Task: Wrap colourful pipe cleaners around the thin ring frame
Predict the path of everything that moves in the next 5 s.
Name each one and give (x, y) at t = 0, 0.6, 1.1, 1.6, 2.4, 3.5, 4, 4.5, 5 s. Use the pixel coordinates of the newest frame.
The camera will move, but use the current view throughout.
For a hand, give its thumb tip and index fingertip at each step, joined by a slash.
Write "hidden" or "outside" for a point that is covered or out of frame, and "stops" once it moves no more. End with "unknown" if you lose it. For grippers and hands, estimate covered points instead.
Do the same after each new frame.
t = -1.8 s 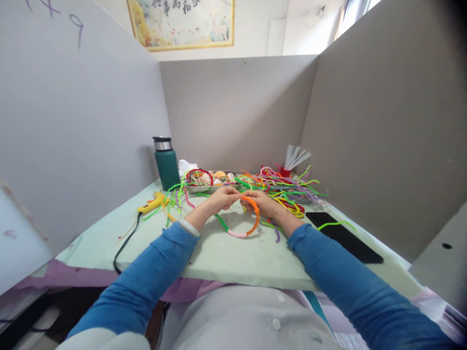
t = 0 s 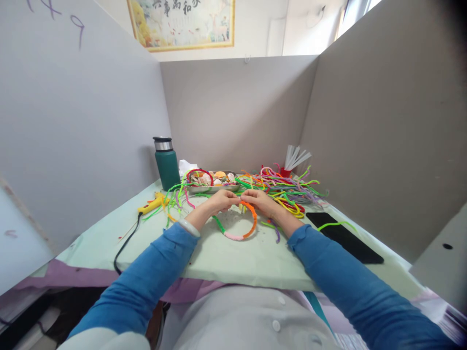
left hand: (244, 200)/(239, 204) (244, 198)/(238, 202) (244, 200)/(238, 202) (243, 201)/(239, 201) (240, 202)/(238, 200) (241, 200)/(238, 196) (241, 200)/(238, 196) stops

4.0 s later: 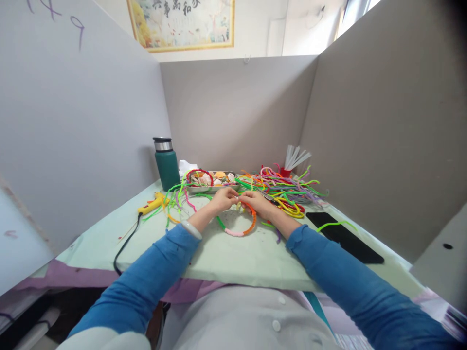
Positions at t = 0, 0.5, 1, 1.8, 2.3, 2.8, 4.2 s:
pale yellow pipe cleaner: (238, 204) (240, 201) (243, 203) (244, 199) (242, 195) (216, 172) (229, 168)
left hand: (241, 200)/(239, 196) (241, 200)/(240, 195) (242, 199)/(242, 196) (243, 199)/(242, 200) (242, 191)/(236, 199) (233, 174)/(235, 187) (246, 197)/(237, 200)

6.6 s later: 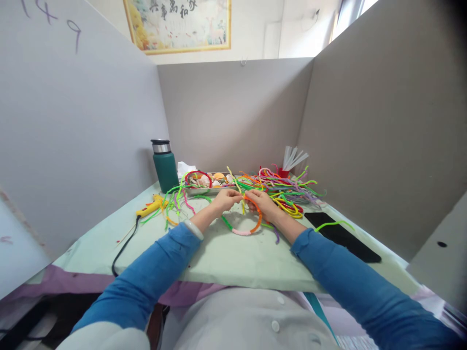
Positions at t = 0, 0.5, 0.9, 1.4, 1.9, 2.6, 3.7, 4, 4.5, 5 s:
pale yellow pipe cleaner: (235, 181) (236, 181) (237, 181) (236, 182) (237, 182) (239, 192) stops
left hand: (245, 197)/(242, 200) (244, 197)/(243, 199) (244, 198)/(243, 200) (246, 198)/(244, 200) (244, 196)/(244, 197) (242, 196)/(241, 198) (242, 199)/(239, 202) (243, 200)/(240, 203) (239, 206)/(239, 204) (240, 207)/(241, 202)

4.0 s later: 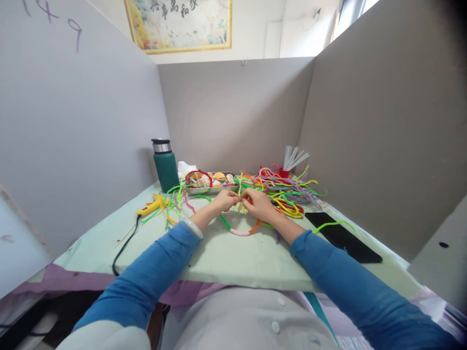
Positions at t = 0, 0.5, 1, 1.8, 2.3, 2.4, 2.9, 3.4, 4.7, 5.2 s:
pale yellow pipe cleaner: (240, 189) (240, 190) (241, 191) (242, 194) (239, 199) (237, 196) (212, 205) (212, 204) (212, 184) (210, 185)
left hand: (243, 199)/(241, 203) (239, 205)/(240, 203) (240, 206)/(241, 202) (243, 204)/(241, 205) (242, 194)/(238, 208) (241, 189)/(238, 208) (247, 203)/(240, 208) (243, 198)/(236, 205) (244, 194)/(237, 202) (245, 194)/(237, 202)

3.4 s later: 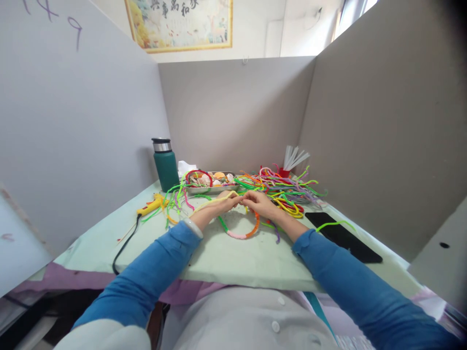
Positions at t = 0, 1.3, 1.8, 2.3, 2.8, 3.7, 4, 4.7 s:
pale yellow pipe cleaner: (212, 203) (212, 183) (210, 184) (212, 190) (213, 189) (221, 177) (225, 189) (222, 172)
left hand: (243, 198)/(236, 205) (245, 194)/(238, 201) (245, 193)/(237, 202) (244, 193)/(237, 204) (243, 195)/(237, 206) (243, 197)/(243, 195) stops

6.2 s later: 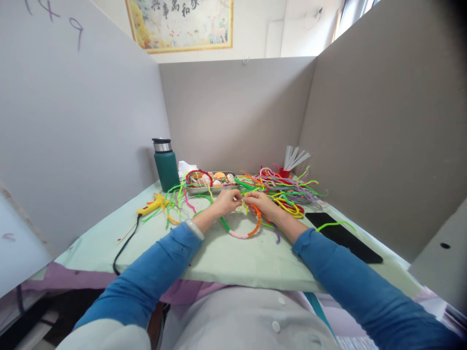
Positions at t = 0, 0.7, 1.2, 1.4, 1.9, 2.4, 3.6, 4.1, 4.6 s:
pale yellow pipe cleaner: (215, 198) (236, 206) (238, 206) (239, 206) (236, 208) (235, 211) stops

